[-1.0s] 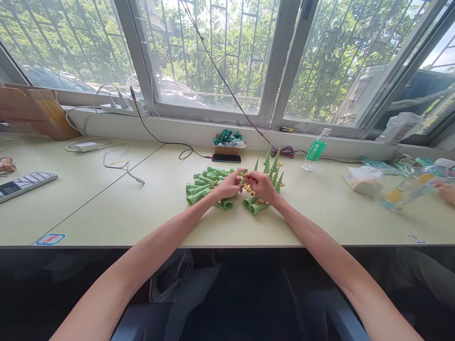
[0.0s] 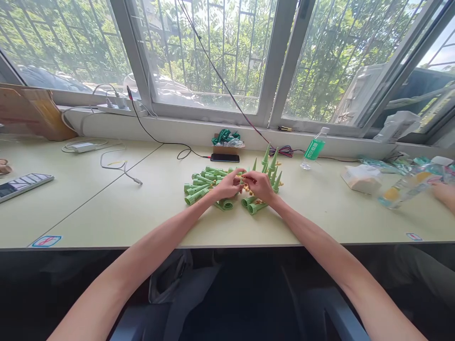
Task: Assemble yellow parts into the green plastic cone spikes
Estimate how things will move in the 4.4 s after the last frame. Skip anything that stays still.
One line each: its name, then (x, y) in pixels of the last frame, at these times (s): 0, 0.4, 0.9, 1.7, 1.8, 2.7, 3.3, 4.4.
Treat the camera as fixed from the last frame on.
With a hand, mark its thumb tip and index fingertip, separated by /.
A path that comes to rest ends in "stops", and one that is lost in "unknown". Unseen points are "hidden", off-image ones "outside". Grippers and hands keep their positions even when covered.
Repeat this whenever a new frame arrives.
left hand: (246, 187)/(247, 173) (246, 186)/(247, 173) (246, 186)/(247, 172) (247, 186)/(247, 173) (246, 186)/(247, 172) (239, 185)/(241, 174) (245, 185)/(240, 178) (240, 178)/(241, 180)

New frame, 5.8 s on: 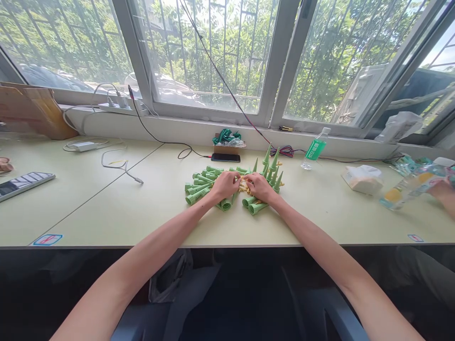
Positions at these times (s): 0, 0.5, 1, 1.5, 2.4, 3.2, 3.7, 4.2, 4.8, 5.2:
right hand: (248, 182)/(242, 180) (248, 183)/(242, 179) (249, 181)/(243, 178) (244, 178)/(242, 177) (249, 173)/(248, 177) (250, 173)/(253, 182) (250, 173)/(253, 183) (247, 175)/(246, 172) (248, 175)/(246, 178) (249, 172)/(249, 179)

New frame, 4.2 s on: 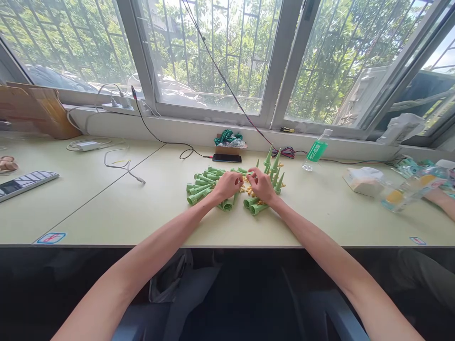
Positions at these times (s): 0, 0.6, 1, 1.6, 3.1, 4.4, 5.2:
left hand: (241, 182)/(242, 185) (241, 182)/(242, 179) (241, 184)/(240, 183) (238, 174)/(239, 174) (239, 175)/(241, 173) stops

